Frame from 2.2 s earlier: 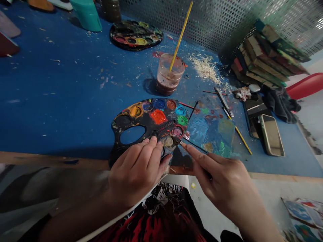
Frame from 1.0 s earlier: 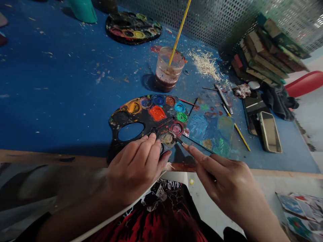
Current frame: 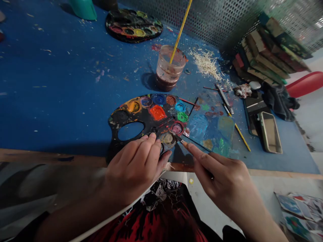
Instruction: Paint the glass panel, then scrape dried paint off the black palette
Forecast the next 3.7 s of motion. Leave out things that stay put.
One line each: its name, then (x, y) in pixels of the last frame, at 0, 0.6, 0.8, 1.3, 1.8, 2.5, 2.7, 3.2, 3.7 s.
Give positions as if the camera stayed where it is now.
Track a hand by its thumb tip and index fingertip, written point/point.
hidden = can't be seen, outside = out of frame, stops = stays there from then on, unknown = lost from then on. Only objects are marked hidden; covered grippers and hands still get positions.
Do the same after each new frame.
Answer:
black paint palette with orange-red center well: (148, 125) (148, 126) (148, 125) (148, 125) (149, 125) (148, 126) (149, 127) (133, 126) (132, 126)
wooden-handled carving tool: (186, 146) (187, 142) (189, 147) (190, 146) (190, 144) (185, 140) (185, 141) (169, 141) (159, 137)
left hand: (169, 150)/(159, 143) (169, 150)/(159, 142) (169, 150)/(159, 142) (169, 150)/(159, 143) (169, 150)/(160, 143) (170, 150)/(161, 142) (163, 153)/(158, 146) (116, 157)/(124, 155) (114, 157)/(124, 155)
right hand: (196, 159)/(185, 144) (196, 156)/(186, 143) (201, 161)/(189, 146) (200, 159)/(188, 145) (199, 156)/(187, 143) (196, 151)/(183, 140) (194, 148)/(184, 143) (180, 153)/(169, 144) (170, 141)/(166, 143)

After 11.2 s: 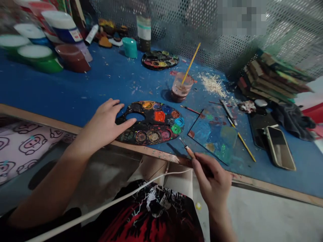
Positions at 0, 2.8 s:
black paint palette with orange-red center well: (149, 123) (93, 82)
wooden-handled carving tool: (191, 153) (177, 124)
left hand: (135, 119)/(124, 104) (82, 105)/(75, 95)
right hand: (194, 160)/(194, 156) (107, 178)/(110, 174)

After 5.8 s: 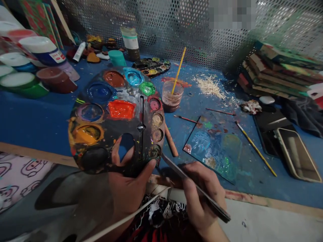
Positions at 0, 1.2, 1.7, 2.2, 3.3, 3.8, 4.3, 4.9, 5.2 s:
black paint palette with orange-red center well: hidden (133, 124) (135, 128) (137, 132) (130, 138) (131, 137) (132, 137) (134, 136) (135, 138)
metal utility knife: (194, 186) (196, 195) (197, 198) (193, 195) (184, 213) (187, 212) (189, 216) (186, 211) (188, 213)
right hand: (183, 178)/(181, 171) (171, 176)/(167, 172) (171, 180)/(165, 177) (170, 178)/(163, 174) (164, 188)/(158, 185) (165, 190)/(160, 187) (164, 192)/(158, 188) (166, 189)/(157, 187) (166, 192)/(158, 189)

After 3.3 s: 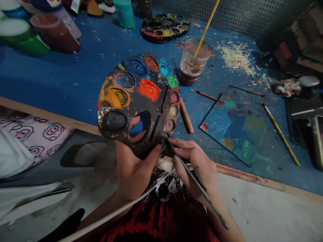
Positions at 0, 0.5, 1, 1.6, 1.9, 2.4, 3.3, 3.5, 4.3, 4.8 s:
black paint palette with orange-red center well: (141, 104) (142, 104) (143, 104) (145, 104) (147, 106) (150, 107) (150, 110) (154, 120) (174, 128) (177, 129)
metal utility knife: (198, 184) (201, 183) (202, 187) (199, 182) (201, 184) (204, 183) (230, 187) (224, 204) (223, 217) (225, 225)
left hand: (160, 143)/(141, 121) (160, 143)/(142, 120) (160, 143)/(142, 119) (157, 141)/(145, 119) (156, 142)/(146, 121) (156, 143)/(146, 122) (163, 154)/(151, 138) (157, 149)/(148, 130) (171, 159)/(176, 144) (189, 166)/(185, 160)
right hand: (175, 159)/(171, 156) (176, 162)/(172, 158) (175, 163)/(171, 158) (177, 161)/(170, 157) (177, 164)/(170, 160) (177, 164)/(172, 160) (187, 168)/(190, 163) (193, 178)/(200, 177) (208, 187)/(208, 191) (218, 206)/(220, 198)

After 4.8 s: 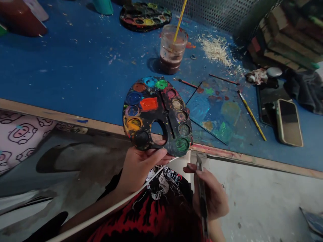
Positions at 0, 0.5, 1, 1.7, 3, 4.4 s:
black paint palette with orange-red center well: (157, 116) (161, 115) (161, 114) (160, 114) (159, 114) (135, 134)
metal utility knife: (202, 196) (198, 187) (190, 174) (190, 170) (211, 168) (182, 153)
left hand: (170, 148)/(167, 145) (180, 150)/(179, 159) (183, 148)/(183, 157) (179, 146)/(177, 164) (174, 148)/(172, 164) (125, 152)/(116, 144)
right hand: (198, 183)/(198, 174) (200, 187)/(206, 169) (190, 181)/(191, 163) (190, 183)/(187, 167) (204, 180)/(209, 167) (199, 165)/(182, 152)

